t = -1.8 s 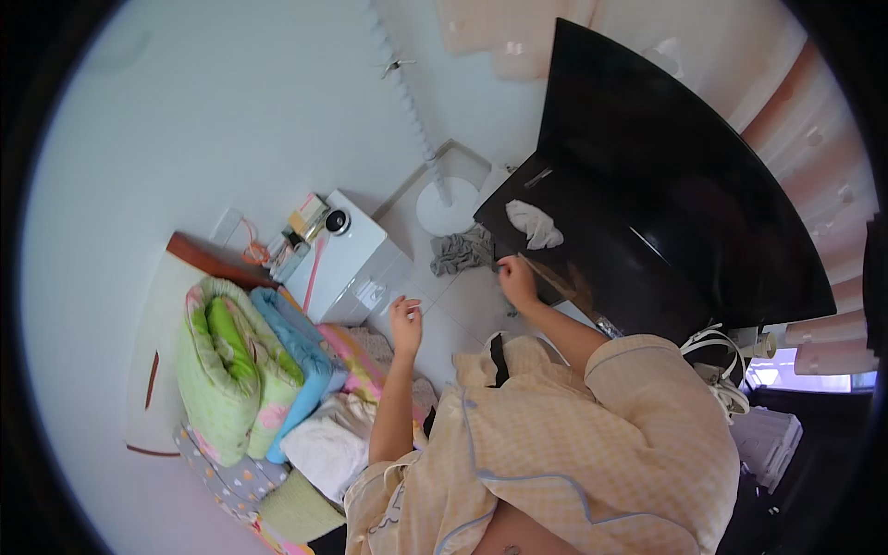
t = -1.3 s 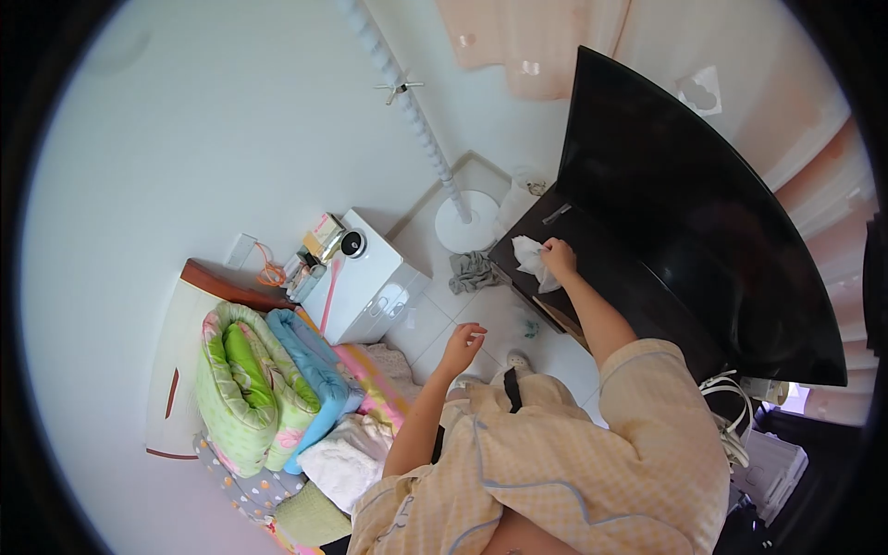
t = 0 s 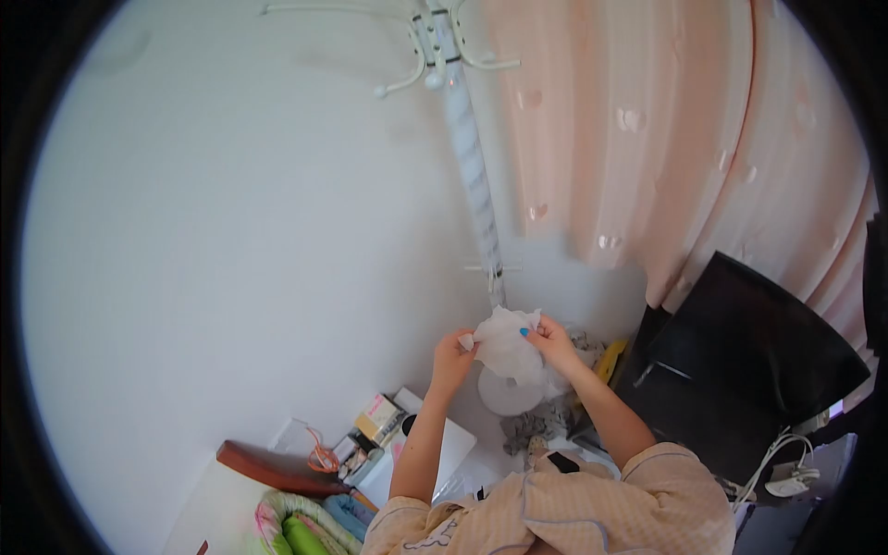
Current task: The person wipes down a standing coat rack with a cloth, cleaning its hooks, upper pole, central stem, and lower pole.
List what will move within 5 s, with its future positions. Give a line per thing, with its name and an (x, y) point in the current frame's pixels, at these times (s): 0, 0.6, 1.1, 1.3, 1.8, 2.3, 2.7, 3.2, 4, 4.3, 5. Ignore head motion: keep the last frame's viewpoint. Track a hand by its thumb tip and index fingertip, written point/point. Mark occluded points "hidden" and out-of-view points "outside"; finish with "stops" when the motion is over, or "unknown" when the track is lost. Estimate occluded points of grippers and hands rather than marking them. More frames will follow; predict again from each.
white wiping cloth: (508, 347) (360, 131) (432, 4) (407, 4) outside outside outside (444, 4) (420, 31) (436, 16) (384, 78)
white standing coat rack: (475, 173) (475, 173) (464, 159) stops
left hand: (475, 343)/(474, 335) (339, 113)/(334, 103) outside outside outside outside outside outside (417, 41)/(407, 14) (412, 31)/(408, 10) (338, 84)/(368, 56)
right hand: (525, 329)/(520, 323) (502, 114)/(499, 101) (443, 25)/(450, 17) (439, 27)/(447, 24) (439, 28)/(444, 26) (434, 31)/(444, 28) (438, 30)/(447, 23) (439, 38)/(443, 27) (437, 31)/(444, 24) (441, 36)/(445, 26) (434, 34)/(441, 27)

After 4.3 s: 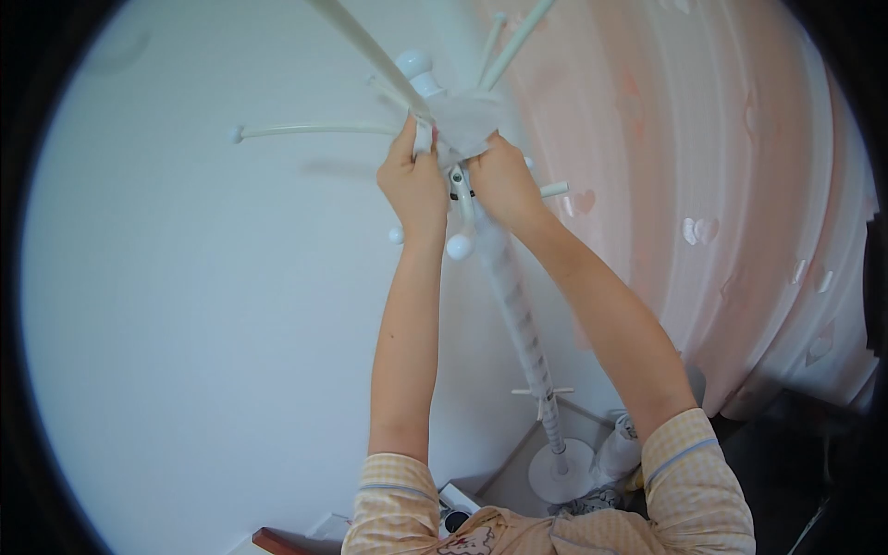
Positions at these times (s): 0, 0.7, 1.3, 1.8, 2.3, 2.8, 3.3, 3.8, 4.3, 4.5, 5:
white wiping cloth: (458, 125) (395, 240) (486, 269) (520, 257) (508, 247) (505, 255) (408, 281) (402, 319) (424, 347) (429, 358) (575, 344)
white standing coat rack: (508, 284) (504, 291) (510, 297) (513, 305) (508, 294) (516, 299) (509, 294) (510, 307) (509, 286) stops
left hand: (429, 147)/(421, 115) (338, 249)/(373, 200) (483, 231)/(479, 243) (524, 233)/(499, 243) (517, 213)/(491, 212) (452, 203)/(477, 237) (364, 237)/(377, 255) (388, 282)/(399, 282) (376, 307)/(409, 273) (386, 298)/(425, 262) (523, 322)/(548, 321)
right hand: (469, 148)/(474, 129) (459, 148)/(469, 132) (463, 139)/(472, 125) (462, 138)/(465, 124) (461, 138)/(465, 123) (457, 140)/(465, 128) (465, 143)/(471, 126) (473, 244)/(454, 206) (459, 248)/(454, 200) (471, 362)/(462, 326) (606, 311)/(574, 309)

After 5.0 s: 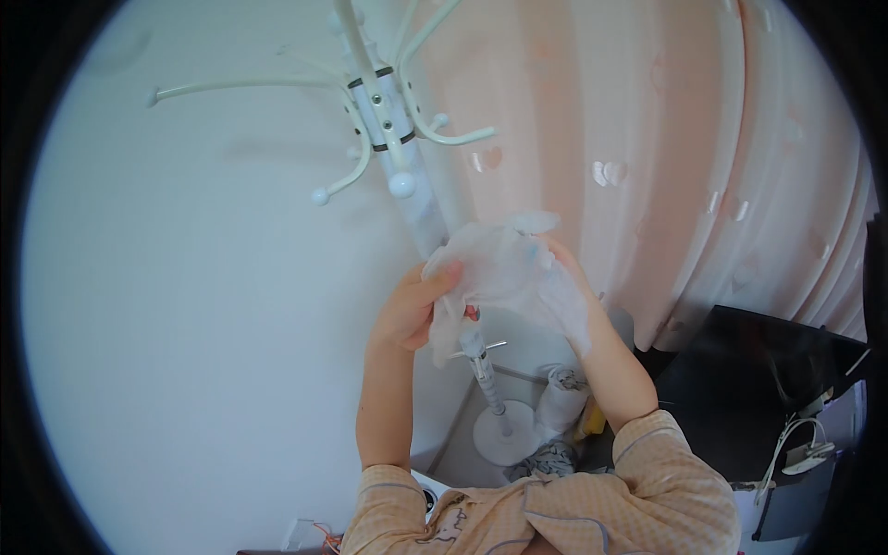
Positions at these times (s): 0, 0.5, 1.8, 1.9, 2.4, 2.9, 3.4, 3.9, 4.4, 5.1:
white wiping cloth: (506, 275) (541, 290) (568, 298) (576, 290) (575, 286) (589, 230) (609, 249) (544, 191) (584, 55) outside
white standing coat rack: (427, 229) (427, 229) (427, 229) (427, 229) (427, 229) (427, 229) (427, 229) (427, 229) (430, 253) (424, 238)
left hand: (453, 258)/(475, 260) (487, 261)/(497, 243) (558, 240)/(553, 228) (564, 240)/(558, 222) (562, 259)/(556, 243) (542, 276)/(554, 270) (584, 206)/(585, 189) (532, 144)/(527, 144) (362, 52)/(333, 40) (334, 25)/(360, 47)
right hand: (532, 238)/(500, 242) (566, 252)/(548, 256) (577, 264)/(558, 241) (583, 258)/(562, 233) (598, 266)/(586, 259) (639, 207)/(628, 203) (627, 157)/(601, 132) (608, 149)/(593, 138) (594, 10)/outside outside

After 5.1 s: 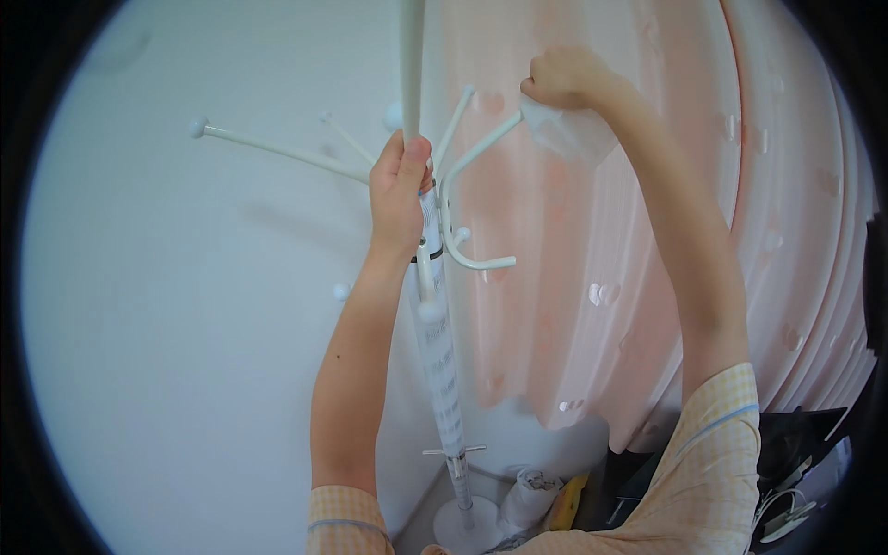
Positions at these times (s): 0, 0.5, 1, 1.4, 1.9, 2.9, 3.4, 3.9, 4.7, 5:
white wiping cloth: (566, 130) (474, 218) (540, 132) (457, 233) (453, 194) (438, 209) (470, 197) (455, 201) (431, 206) (445, 260)
left hand: (411, 135)/(425, 163) (399, 138)/(419, 164) (400, 140)/(421, 169) (392, 137)/(415, 166) unknown
right hand: (530, 80)/(551, 89) (436, 168)/(458, 171) (519, 91)/(540, 102) (439, 189)/(447, 181) (460, 172)/(467, 167) (449, 184)/(456, 187) (459, 182)/(469, 176) (556, 101)/(555, 97) (438, 223)/(454, 233) (465, 266)/(478, 261)

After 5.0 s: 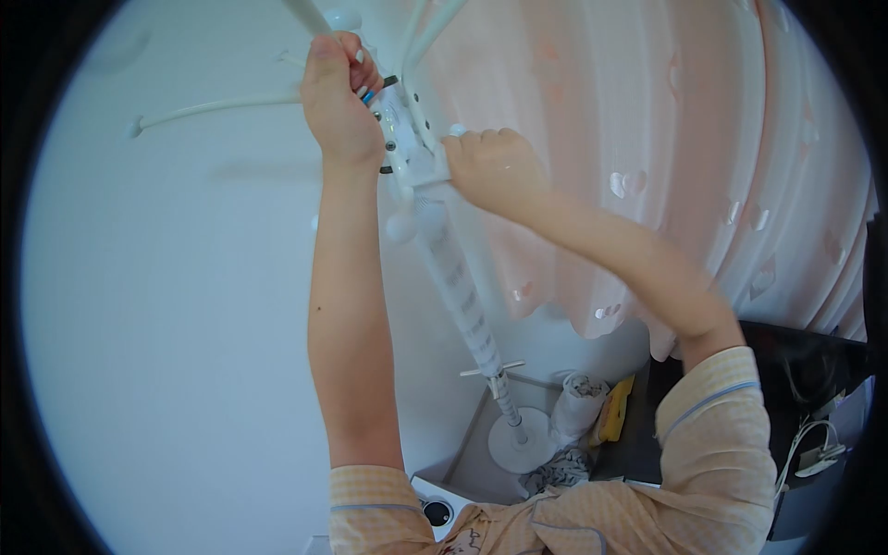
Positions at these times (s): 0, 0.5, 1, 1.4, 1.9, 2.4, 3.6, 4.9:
white wiping cloth: (427, 164) (486, 180) (425, 156) (449, 163) (532, 177) (462, 286) (465, 265) (606, 71)
white standing coat rack: (452, 277) (448, 277) (455, 276) (458, 263) (461, 268) (461, 283) (474, 310) (470, 285)
left hand: (309, 37)/(356, 61) (307, 40)/(351, 64) (313, 34)/(362, 58) (309, 31)/(361, 58) (296, 38)/(346, 63) (299, 42)/(347, 63) (453, 191)/(406, 174) (452, 215)/(446, 178)
right hand: (454, 166)/(467, 158) (492, 160)/(499, 154) (449, 162)/(455, 161) (459, 174)/(480, 159) (511, 151)/(518, 165) (446, 265)/(435, 241) (459, 288)/(457, 248) (667, 64)/(610, 29)

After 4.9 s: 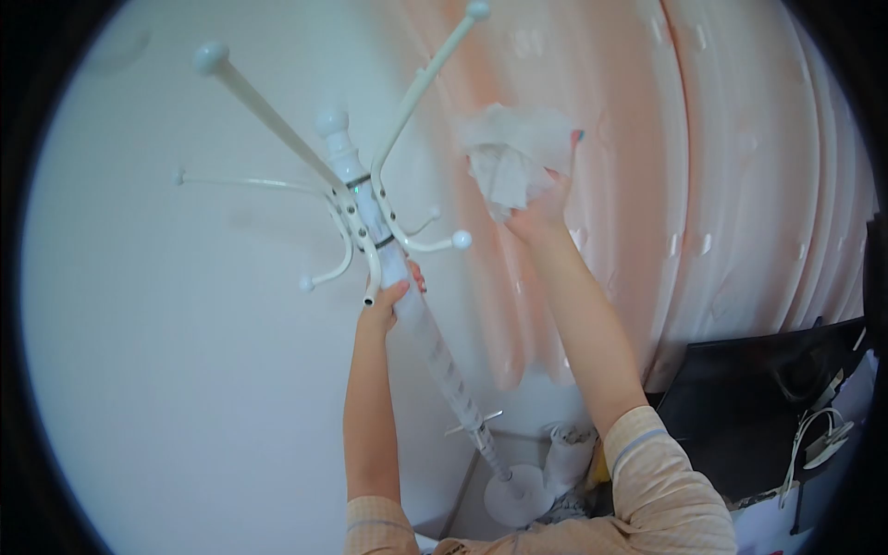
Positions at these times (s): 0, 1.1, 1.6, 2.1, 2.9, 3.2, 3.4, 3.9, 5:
white wiping cloth: (513, 155) (472, 64) (451, 58) (459, 67) (410, 161) (364, 182) (377, 145) (449, 83) (428, 92)
white standing coat rack: (427, 340) (394, 326) (397, 327) (403, 336) (387, 333) (390, 331) (392, 339) stops
left hand: (408, 285)/(406, 255) (301, 162)/(341, 185) (299, 163)/(340, 185) (299, 163)/(340, 185) (299, 165)/(339, 184) (303, 167)/(338, 185) (305, 164)/(341, 184) stops
right hand: (565, 135)/(514, 119) outside/(465, 14) outside/(442, 23) (478, 7)/(448, 15) (380, 89)/(405, 114) (363, 124)/(366, 143) (391, 85)/(387, 97) (427, 52)/(431, 63) (417, 49)/(414, 61)

